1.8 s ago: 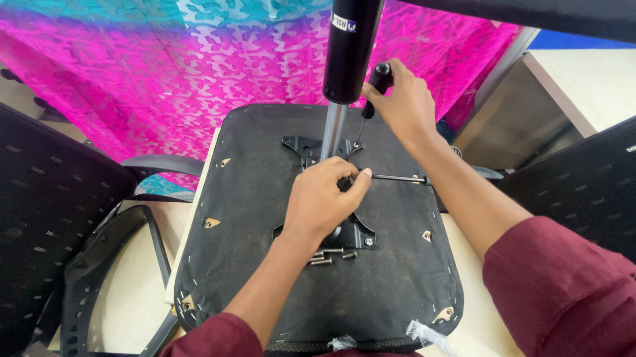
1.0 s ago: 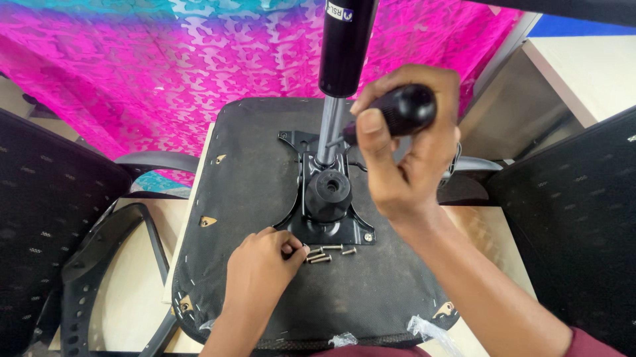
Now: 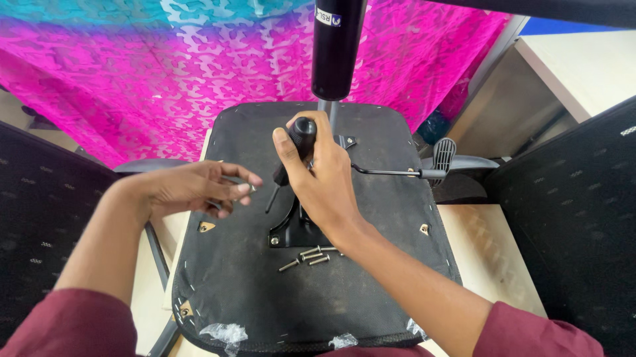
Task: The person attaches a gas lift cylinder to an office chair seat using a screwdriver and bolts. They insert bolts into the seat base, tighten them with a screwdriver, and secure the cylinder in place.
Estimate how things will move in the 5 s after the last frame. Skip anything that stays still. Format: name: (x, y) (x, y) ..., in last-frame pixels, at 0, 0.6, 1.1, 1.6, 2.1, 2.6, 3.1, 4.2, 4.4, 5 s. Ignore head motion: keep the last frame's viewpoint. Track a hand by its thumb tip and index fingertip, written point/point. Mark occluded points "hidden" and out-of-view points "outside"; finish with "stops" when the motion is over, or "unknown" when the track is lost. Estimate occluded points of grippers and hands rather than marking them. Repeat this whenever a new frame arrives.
silver bolt: (245, 187) (262, 133) (279, 133) (279, 134) (280, 138) hidden hidden hidden hidden hidden
left hand: (249, 190)/(258, 187) (266, 138)/(264, 132) (270, 133)/(275, 131) (276, 136)/(280, 132) (280, 133)/(280, 133) (283, 134)/(275, 134) (280, 134)/(274, 129) (279, 111)/(283, 101) (264, 118)/(276, 109) (288, 160)/(279, 107)
right hand: (277, 133)/(292, 134) (273, 136)/(291, 140) (271, 138)/(288, 141) (270, 137)/(287, 142) (271, 139)/(285, 143) (271, 137)/(286, 140) (272, 137)/(286, 142) (273, 133)/(291, 137) (274, 130)/(296, 133) (274, 134)/(291, 119)

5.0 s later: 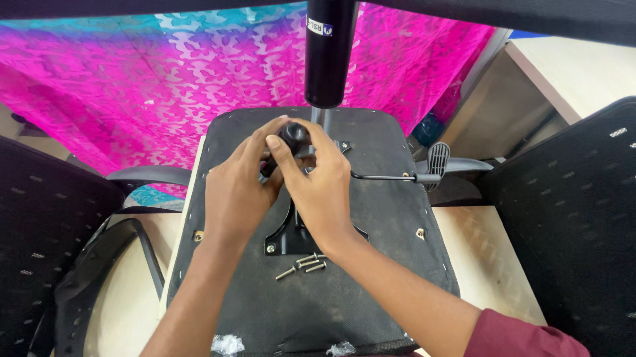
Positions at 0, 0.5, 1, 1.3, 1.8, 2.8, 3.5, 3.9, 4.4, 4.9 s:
black-handled screwdriver: (283, 147) (225, 80) (235, 81) (240, 82) (254, 74) (267, 73) stops
left hand: (284, 164)/(274, 112) (241, 78)/(200, 45) (247, 82)/(219, 48) (252, 83)/(226, 50) (260, 54)/(252, 30) (269, 45)/(265, 22) (274, 46)/(262, 23) (279, 47)/(269, 28) (272, 49)/(269, 25) (275, 53)/(269, 32)
right hand: (269, 139)/(286, 124) (283, 137)/(286, 161) (280, 139)/(291, 172) stops

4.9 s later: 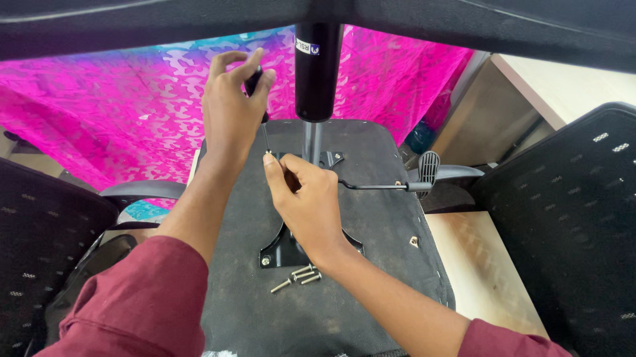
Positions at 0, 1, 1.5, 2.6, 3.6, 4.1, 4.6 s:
left hand: (264, 72)/(258, 52) (256, 76)/(250, 56) (257, 82)/(246, 57) (262, 77)/(253, 58) (256, 72)/(248, 49) (254, 75)/(244, 54) (251, 69)/(245, 48)

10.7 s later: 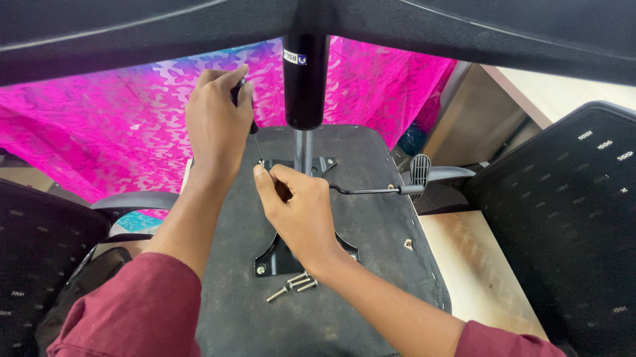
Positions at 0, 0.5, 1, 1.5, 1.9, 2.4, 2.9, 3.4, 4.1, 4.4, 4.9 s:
left hand: (248, 85)/(241, 65) (237, 77)/(227, 52) (244, 84)/(227, 58) (243, 82)/(235, 65) (242, 81)/(231, 61) (242, 82)/(233, 61) (247, 85)/(239, 68) (249, 86)/(239, 66) (250, 89)/(241, 70) stops

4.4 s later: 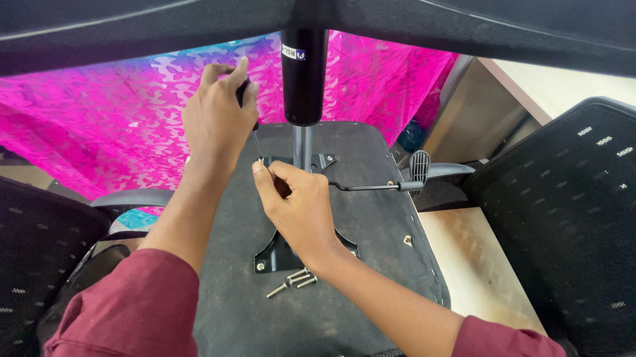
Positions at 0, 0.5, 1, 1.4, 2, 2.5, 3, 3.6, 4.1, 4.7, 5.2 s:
left hand: (250, 87)/(243, 64) (250, 83)/(244, 67) (249, 80)/(246, 64) (252, 80)/(248, 61) (258, 81)/(249, 61) (256, 80)/(247, 63) (243, 74)/(236, 53) (241, 72)/(233, 58) (248, 82)/(236, 66) (245, 76)/(241, 57) (246, 78)/(238, 57)

